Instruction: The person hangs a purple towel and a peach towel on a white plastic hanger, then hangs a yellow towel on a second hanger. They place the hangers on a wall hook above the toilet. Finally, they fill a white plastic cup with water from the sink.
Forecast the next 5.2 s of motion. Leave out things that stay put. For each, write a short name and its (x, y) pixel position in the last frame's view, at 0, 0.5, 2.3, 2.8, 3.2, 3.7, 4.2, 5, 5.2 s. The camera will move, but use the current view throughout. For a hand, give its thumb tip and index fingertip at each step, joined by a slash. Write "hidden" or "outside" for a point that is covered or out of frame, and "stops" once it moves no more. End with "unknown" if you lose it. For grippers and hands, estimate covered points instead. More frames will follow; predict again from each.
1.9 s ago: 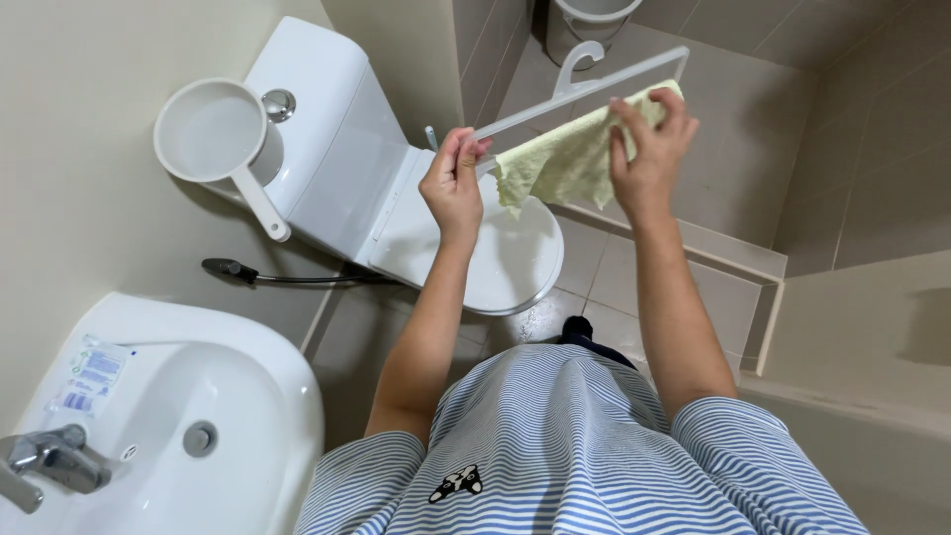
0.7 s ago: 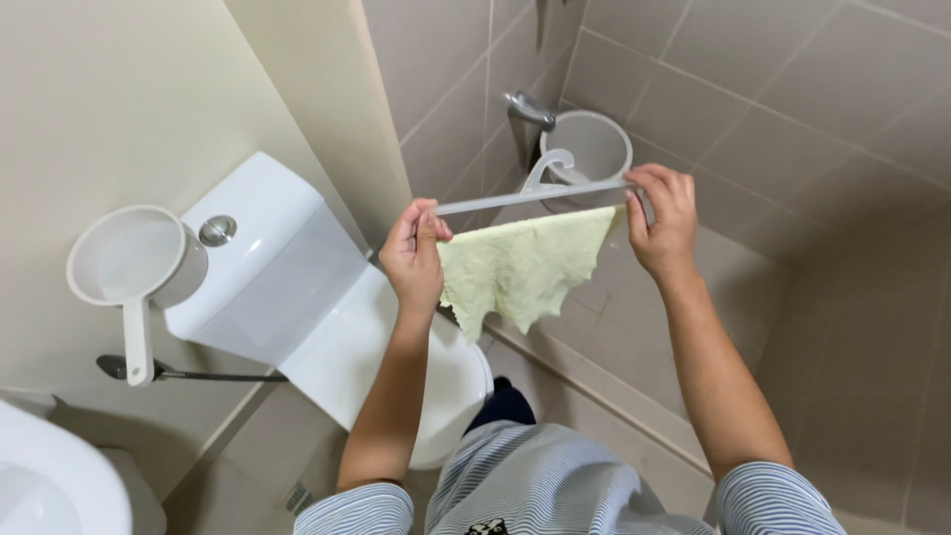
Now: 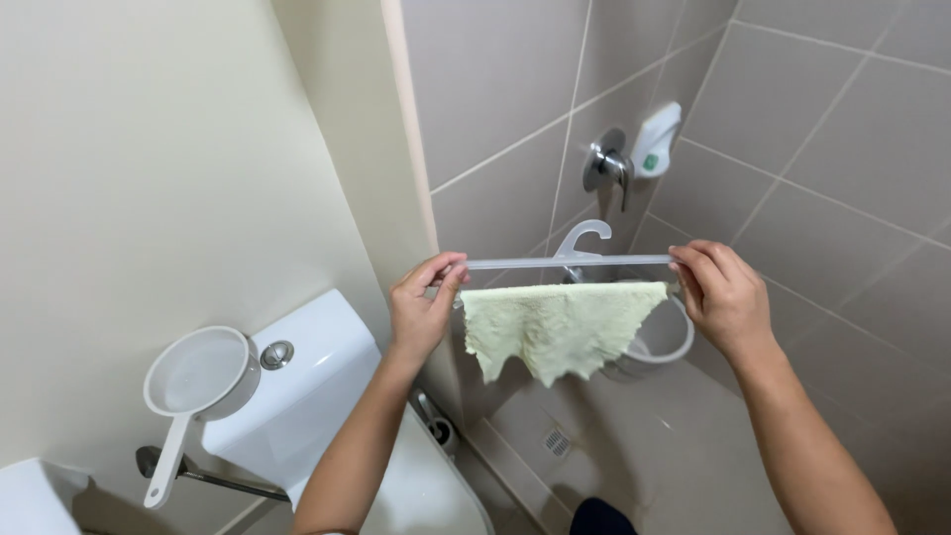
white plastic hanger: (572, 262) (587, 156) hidden hidden hidden hidden hidden hidden hidden
pale yellow towel: (556, 325) (585, 263) outside outside outside outside hidden hidden hidden
left hand: (459, 268)/(460, 254) (473, 197)/(463, 169) unknown
right hand: (673, 263)/(677, 252) (694, 131)/(698, 123) outside outside outside (576, 67)/(597, 22) (531, 276)/(523, 258) outside outside

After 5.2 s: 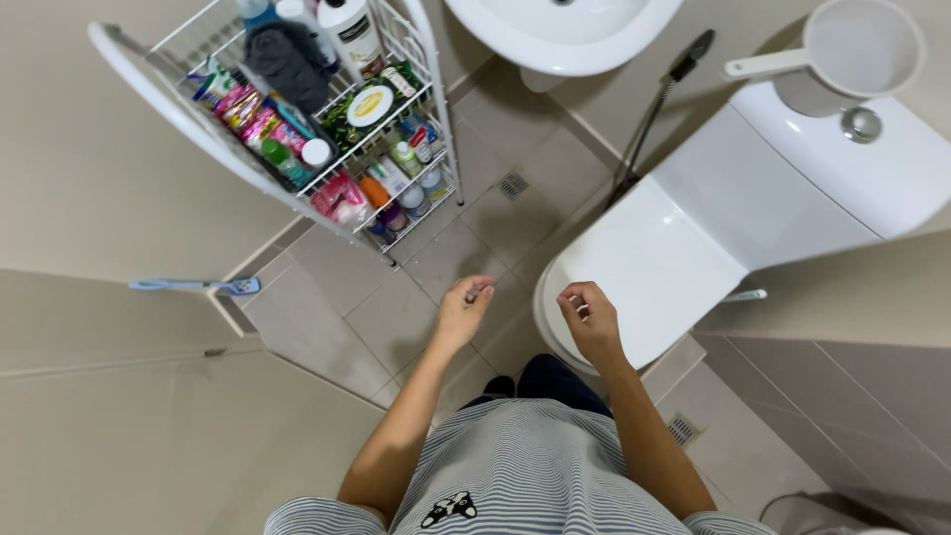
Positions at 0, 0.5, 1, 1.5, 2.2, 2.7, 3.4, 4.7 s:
white plastic water dipper: (857, 53) (857, 53) (857, 53) (857, 53) (857, 53) (857, 53) (857, 53) (791, 70)
small detergent sachet: outside outside outside outside outside outside (523, 38) (492, 74)
left hand: (490, 289)/(491, 280) (461, 232)/(461, 248) (462, 146)/(450, 175) (463, 62)/(454, 98) (495, 13)/(489, 43) (486, 23)/(480, 50) (494, 26)/(488, 51) (712, 119)/(697, 126)
right hand: (560, 298)/(562, 297) (549, 217)/(552, 219) (541, 132)/(542, 137) (571, 48)/(571, 55) outside outside outside (759, 83)/(770, 70)

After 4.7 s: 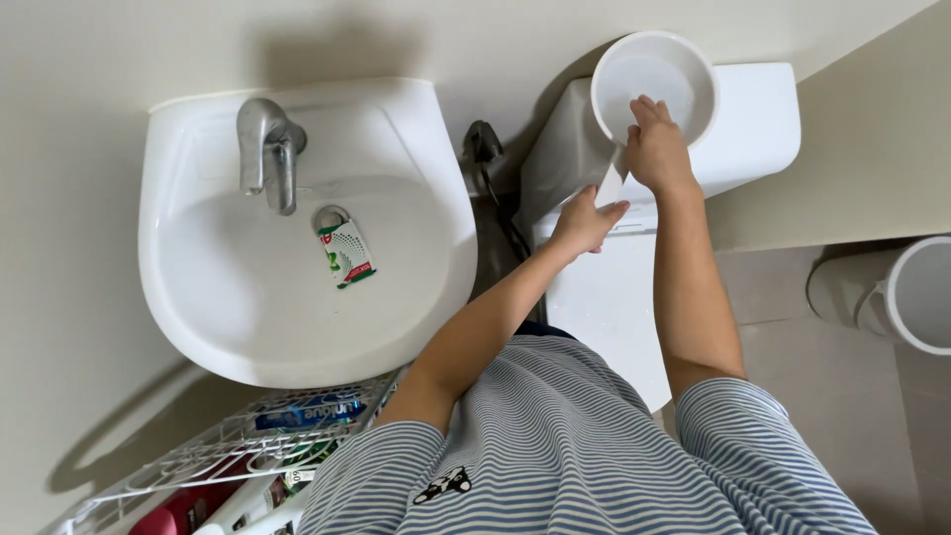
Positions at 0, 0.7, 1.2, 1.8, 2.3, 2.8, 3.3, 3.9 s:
white plastic water dipper: (654, 92) (564, 132) (375, 277) (331, 317) (328, 316) (337, 301) (334, 302) (363, 320)
left hand: (628, 204)/(606, 201) (540, 255)/(531, 259) (405, 374)/(405, 373) (375, 395)/(373, 390) (375, 388)/(372, 387) (393, 364)/(388, 372) (383, 359)/(358, 360) (420, 459)/(377, 457)
right hand: (636, 129)/(633, 104) (547, 154)/(541, 136) (357, 220)/(366, 228) (323, 193)/(314, 179) (342, 229)/(347, 236) (322, 213)/(273, 188) (365, 304)/(371, 301) (402, 418)/(389, 410)

